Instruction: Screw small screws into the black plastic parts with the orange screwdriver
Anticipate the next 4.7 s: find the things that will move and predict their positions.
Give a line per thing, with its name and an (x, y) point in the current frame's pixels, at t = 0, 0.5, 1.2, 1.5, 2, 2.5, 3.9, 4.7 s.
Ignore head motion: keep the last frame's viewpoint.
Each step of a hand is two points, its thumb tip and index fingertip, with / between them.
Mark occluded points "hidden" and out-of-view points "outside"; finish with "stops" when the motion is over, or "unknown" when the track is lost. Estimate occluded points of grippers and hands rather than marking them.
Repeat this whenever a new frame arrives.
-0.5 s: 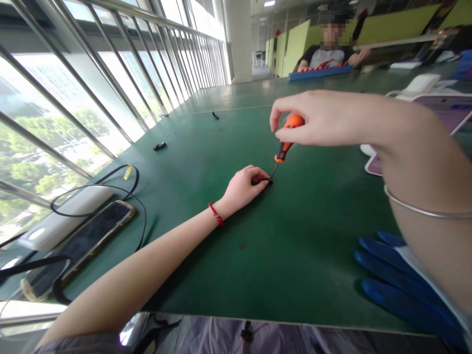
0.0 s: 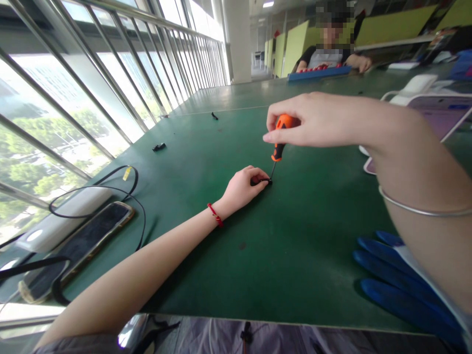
orange and black screwdriver: (280, 143) (281, 142) (281, 140) (279, 142) (284, 141) (290, 139) (283, 140) (288, 141)
left hand: (266, 183)/(269, 182) (266, 183)/(269, 182) (266, 183)/(269, 182) (266, 183)/(269, 182) (266, 183)/(270, 182) (272, 190)/(272, 169) (269, 182)/(272, 184) (270, 182)/(273, 183)

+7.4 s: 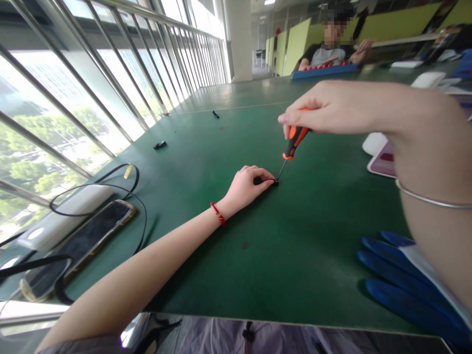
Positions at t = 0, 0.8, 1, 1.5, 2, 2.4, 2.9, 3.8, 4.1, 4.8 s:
orange and black screwdriver: (294, 141) (296, 139) (295, 141) (294, 138) (297, 140) (296, 141) (295, 141) (293, 142) (301, 145) (310, 151)
right hand: (282, 125)/(289, 133) (290, 133)/(289, 129) (285, 130)/(289, 132) (288, 135)/(286, 125) (289, 127)/(290, 131) (281, 132)/(285, 132) (282, 122)/(295, 128) (283, 141)/(282, 131) (285, 130)/(299, 138) (301, 136)/(310, 146)

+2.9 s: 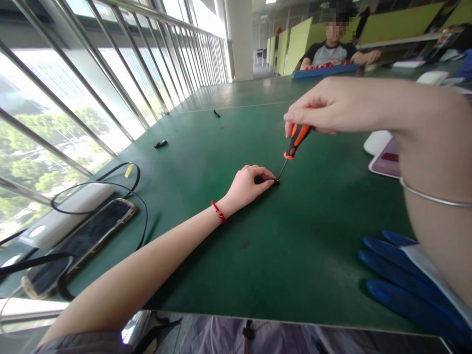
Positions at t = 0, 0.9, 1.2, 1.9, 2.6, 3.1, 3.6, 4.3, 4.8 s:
orange and black screwdriver: (296, 140) (294, 141) (302, 144) (312, 150) (314, 154) (298, 143) (294, 136) (302, 142) (303, 141)
right hand: (284, 121)/(297, 127) (285, 140)/(283, 130) (286, 128)/(300, 137) (303, 135)/(312, 145) (306, 147)/(320, 147) (284, 139)/(296, 137) (286, 118)/(296, 127) (291, 128)/(297, 136) (295, 136)/(297, 127)

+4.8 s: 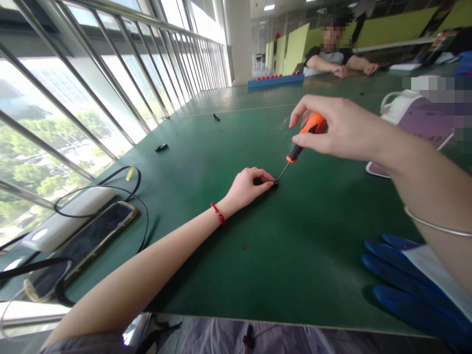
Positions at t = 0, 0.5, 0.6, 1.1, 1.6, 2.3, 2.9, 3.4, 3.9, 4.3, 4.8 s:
orange and black screwdriver: (299, 145) (301, 145) (299, 144) (301, 146) (301, 146) (297, 146) (298, 160) (305, 167) (304, 167) (304, 175) (303, 174)
right hand: (291, 139)/(293, 131) (289, 131)/(300, 140) (294, 140)/(294, 130) (290, 129)/(301, 141) (299, 141)/(294, 130) (291, 141)/(293, 134) (282, 144)/(294, 159) (297, 164)/(305, 157) (296, 171)/(305, 152) (293, 173)/(300, 159) (296, 168)/(301, 164)

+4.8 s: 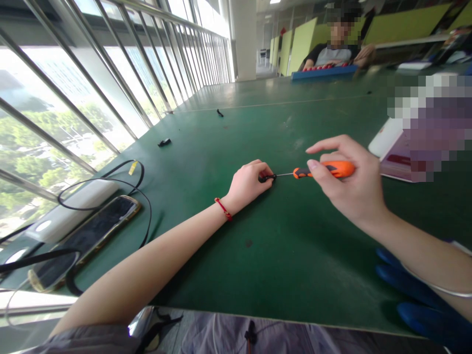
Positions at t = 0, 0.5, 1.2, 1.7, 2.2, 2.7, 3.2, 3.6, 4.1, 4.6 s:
orange and black screwdriver: (313, 171) (311, 165) (312, 172) (310, 166) (315, 169) (290, 132) (293, 134) (296, 136) (293, 136) (316, 137)
right hand: (306, 165)/(312, 160) (307, 165)/(312, 153) (303, 169)/(304, 165) (303, 169)/(309, 156) (304, 167)/(315, 146) (285, 134)/(281, 118) (286, 119)/(288, 123) (282, 121)/(291, 132) (289, 139)/(285, 129) (296, 123)/(310, 129)

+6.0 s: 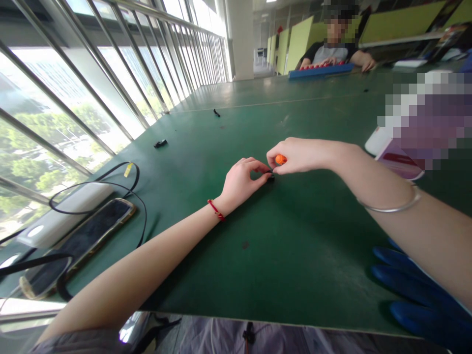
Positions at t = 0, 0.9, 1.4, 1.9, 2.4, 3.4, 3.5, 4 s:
orange and black screwdriver: (280, 159) (308, 140) (307, 138) (307, 139) (307, 139) (305, 139) (305, 138) (304, 135)
small black plastic part: (269, 178) (202, 156) (162, 167) (159, 166) (159, 166) (160, 167) (161, 166) (265, 176)
left hand: (269, 175)/(268, 176) (204, 159)/(201, 158) (168, 166)/(160, 167) (161, 164)/(154, 166) (162, 165)/(154, 167) (162, 166)/(156, 167) (163, 165)/(157, 165) (268, 178)/(266, 177)
right hand: (279, 172)/(277, 173) (285, 133)/(288, 138) (289, 121)/(290, 130) (289, 124)/(291, 132) (288, 124)/(290, 134) (291, 132)/(296, 134) (294, 134)/(298, 134) (291, 128)/(297, 131)

